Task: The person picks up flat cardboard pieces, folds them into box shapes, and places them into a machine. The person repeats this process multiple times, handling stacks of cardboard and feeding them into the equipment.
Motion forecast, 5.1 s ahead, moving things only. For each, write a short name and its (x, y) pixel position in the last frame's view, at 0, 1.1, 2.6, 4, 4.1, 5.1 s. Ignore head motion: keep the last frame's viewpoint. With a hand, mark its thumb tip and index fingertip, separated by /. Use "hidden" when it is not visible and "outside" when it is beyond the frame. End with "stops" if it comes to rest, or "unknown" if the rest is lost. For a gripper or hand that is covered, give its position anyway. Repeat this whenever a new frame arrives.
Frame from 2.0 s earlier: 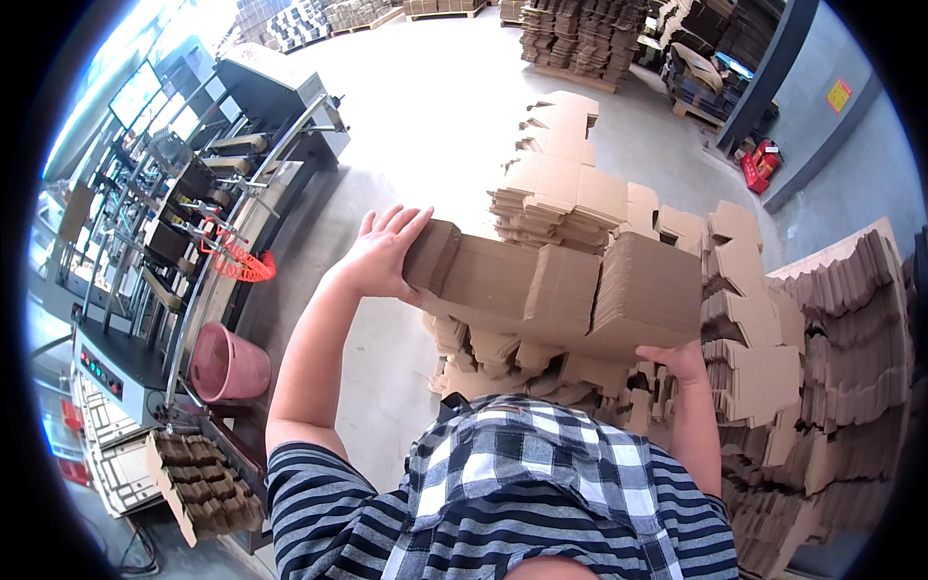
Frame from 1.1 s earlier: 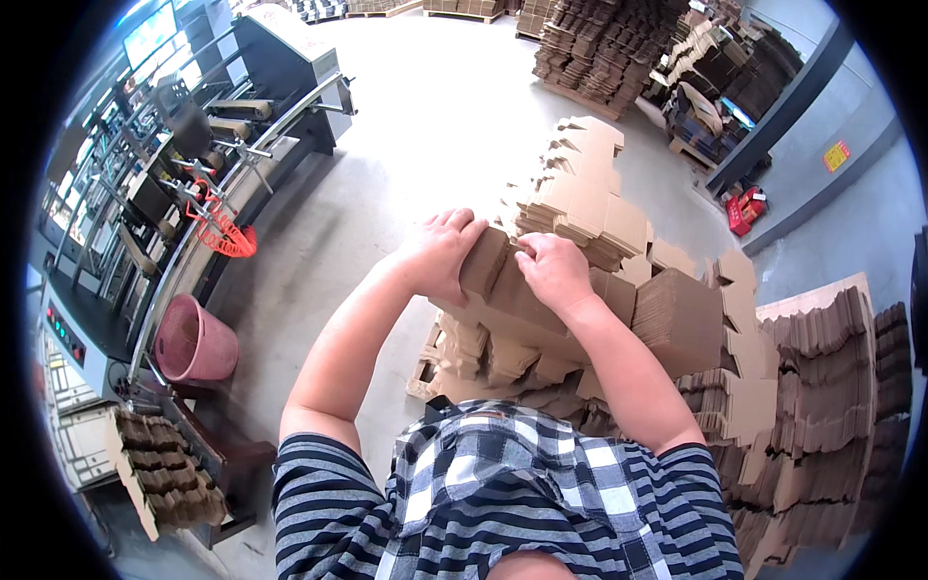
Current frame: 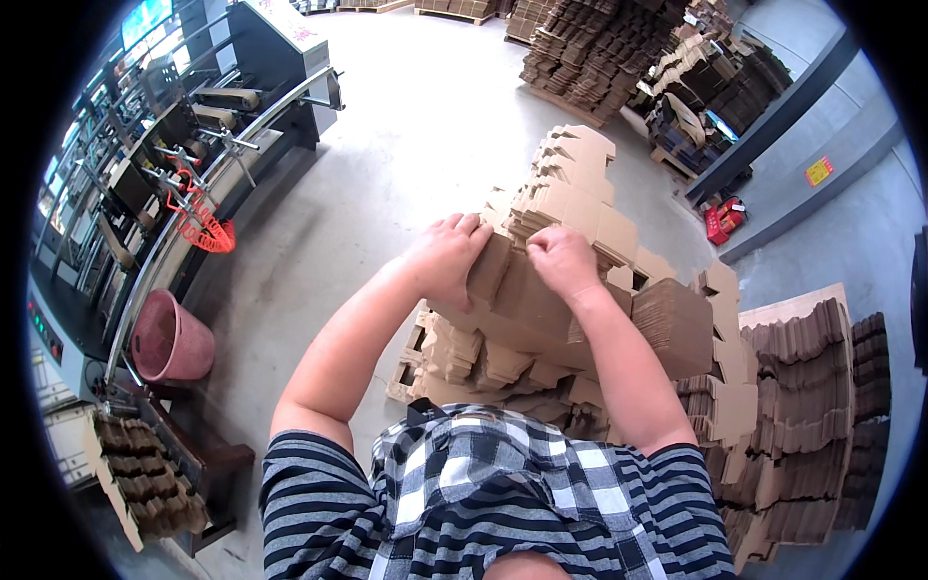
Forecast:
left hand: (463, 299)/(488, 229) (464, 301)/(489, 229) (461, 315)/(497, 228) (545, 333)/(559, 270) (544, 336)/(559, 271) (540, 355)/(558, 277)
right hand: (534, 245)/(531, 246) (519, 256)/(519, 258) (585, 342)/(596, 276) (570, 392)/(580, 345) (581, 405)/(588, 361) (623, 387)/(638, 347)

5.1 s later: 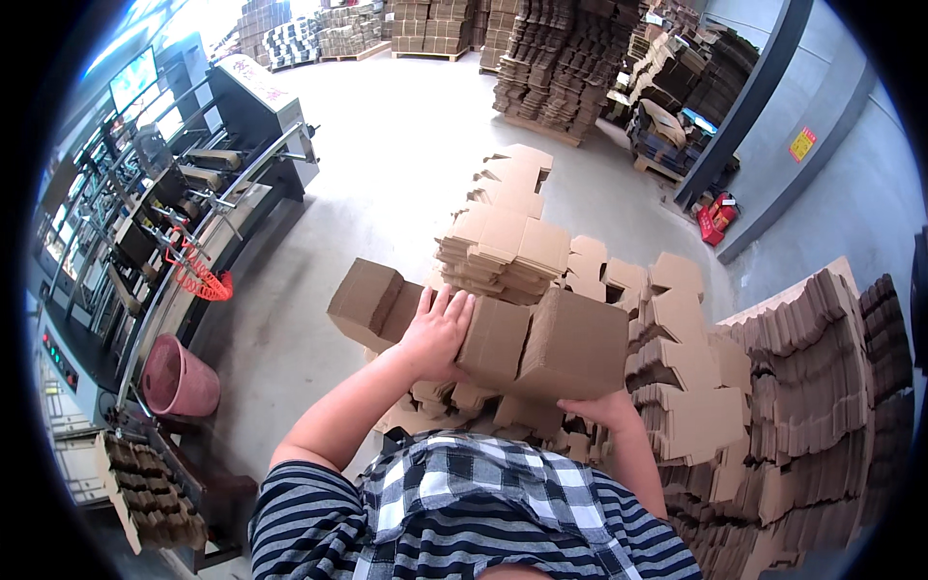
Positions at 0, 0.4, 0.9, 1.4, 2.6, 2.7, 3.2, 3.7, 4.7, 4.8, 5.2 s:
stack of flat brown cardboard box blanks: (486, 341) (485, 340) (491, 341) (497, 335) (493, 336) (491, 335) (492, 333) (506, 335) (510, 334) (508, 335) (501, 340)
left hand: (461, 376)/(469, 297) (462, 375)/(469, 296) (470, 376)/(471, 296) (453, 373)/(457, 290) (437, 371)/(454, 293) (435, 370)/(452, 294) (436, 372)/(451, 292) (465, 376)/(477, 299) (472, 369)/(485, 295) (472, 369)/(484, 296) (467, 375)/(477, 298)
right hand: (563, 405)/(577, 361) (561, 402)/(574, 365) (568, 409)/(580, 373) (545, 405)/(593, 341) (525, 411)/(587, 360) (525, 409)/(586, 359) (540, 402)/(592, 340) (563, 404)/(583, 366) (565, 401)/(585, 366) (566, 400)/(588, 363) (569, 407)/(584, 372)

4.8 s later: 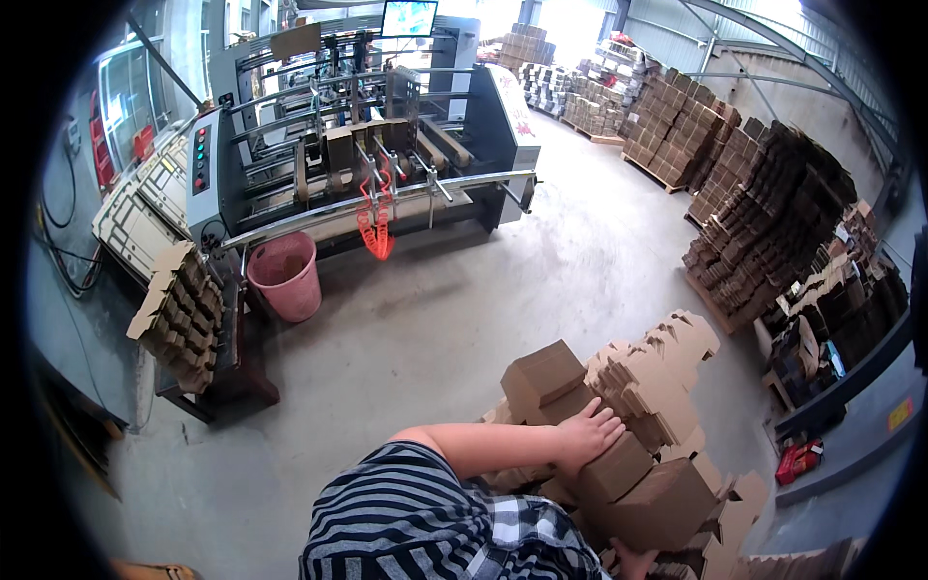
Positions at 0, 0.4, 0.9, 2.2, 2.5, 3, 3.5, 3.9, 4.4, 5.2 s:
stack of flat brown cardboard box blanks: (612, 464) (605, 464) (605, 463) (668, 387) (772, 319) (494, 197) (385, 158) (373, 129) (370, 126) (367, 124)
left hand: (571, 472)/(621, 425) (567, 474)/(617, 423) (573, 471)/(618, 425) (694, 427)/(717, 396) (637, 562)/(685, 541) (307, 305)/(309, 265) (274, 274)/(267, 253) (286, 224)/(278, 207) (288, 210)/(287, 194) (294, 208)/(296, 192)
right hand: (611, 539)/(645, 522) (608, 545)/(637, 526) (591, 492)/(657, 439) (659, 457)/(733, 421) (721, 410)/(786, 391) (519, 219)/(525, 217) (409, 151)/(410, 158) (388, 123)/(391, 129) (383, 116)/(388, 123) (374, 117)/(378, 124)

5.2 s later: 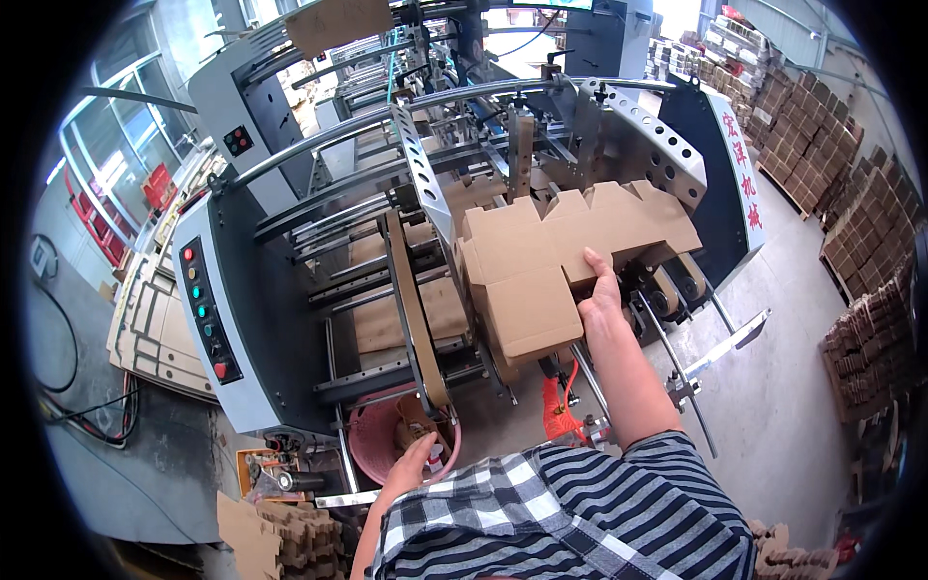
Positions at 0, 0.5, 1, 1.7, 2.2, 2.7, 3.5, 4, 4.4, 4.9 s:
stack of flat brown cardboard box blanks: (563, 257) (562, 260) (562, 258) (546, 237) (538, 234) (539, 225) (528, 237) stops
left hand: (441, 474)/(433, 435) (513, 397)/(484, 340) (508, 341)/(510, 331) (486, 300)/(504, 300) (513, 302)/(475, 288) (518, 304)/(477, 282) (508, 309)/(464, 283) (512, 313)/(469, 283) (518, 325)/(474, 297) (515, 329)/(471, 298)
right hand: (585, 249)/(580, 248) (587, 252)/(581, 253) (584, 252)/(578, 254) (560, 231)/(558, 236) (553, 225)/(549, 229) (555, 225)/(546, 226) (544, 230)/(538, 240) (556, 222)/(552, 242) (599, 240)/(607, 241) (605, 253)/(610, 255)

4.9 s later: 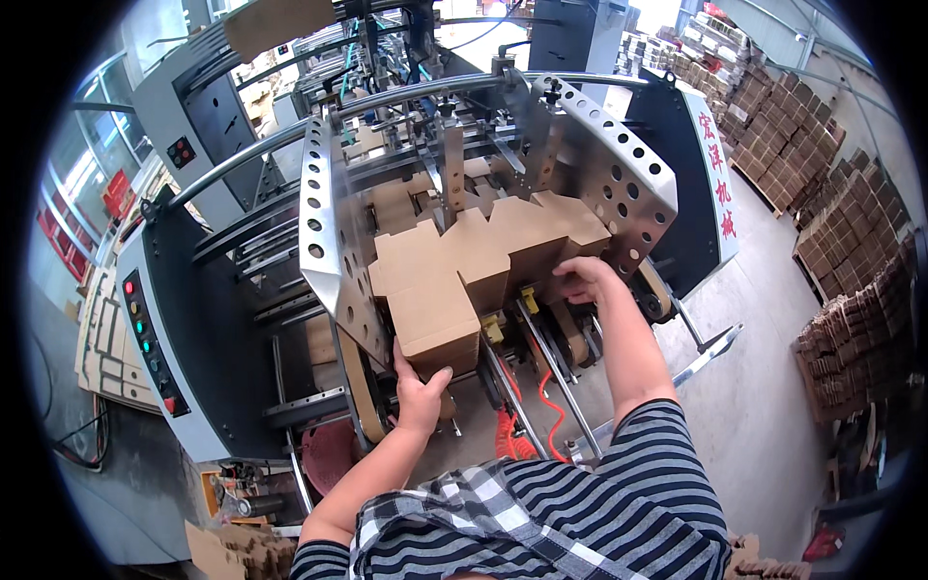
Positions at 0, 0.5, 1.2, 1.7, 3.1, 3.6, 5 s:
left hand: (446, 371)/(400, 334) (447, 369)/(402, 333) (446, 369)/(415, 336) (450, 370)/(421, 341) (438, 365)/(422, 348) (447, 393)/(422, 368) (463, 362)/(461, 363)
right hand: (557, 274)/(563, 274) (588, 267)/(591, 262) (576, 279)/(575, 276) stops

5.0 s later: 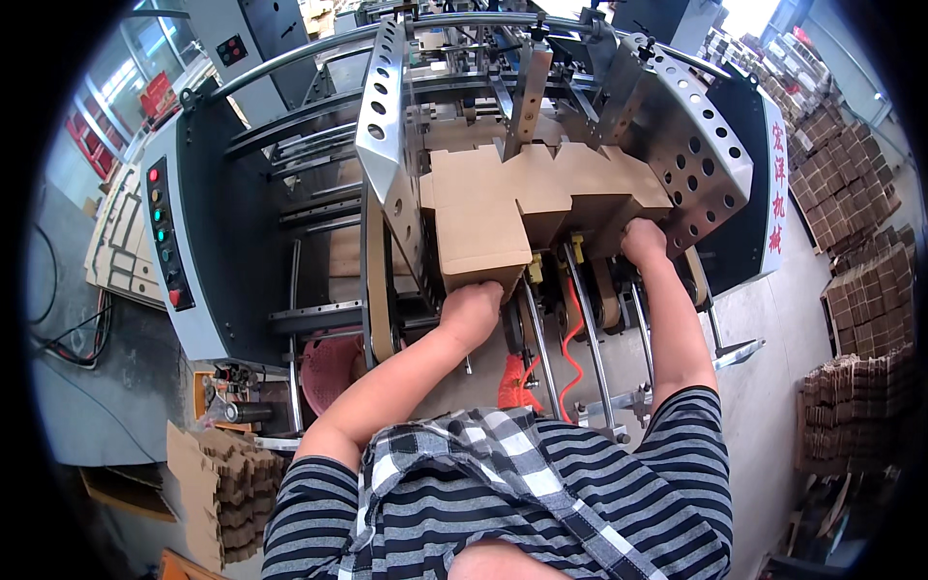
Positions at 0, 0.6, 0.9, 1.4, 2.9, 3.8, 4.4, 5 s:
left hand: (497, 295)/(493, 296) (504, 302)/(500, 297) (505, 316)/(500, 290) (499, 301)/(490, 281) (436, 416)/(437, 402) (432, 425)/(428, 409) (370, 496)/(363, 482) outside
right hand: (624, 237)/(628, 237) (626, 241)/(628, 239) (632, 239)/(635, 238) (633, 230)/(638, 229) (629, 245)/(630, 240) (460, 393)/(444, 373) (404, 427)/(386, 410) (399, 492)/(378, 478)

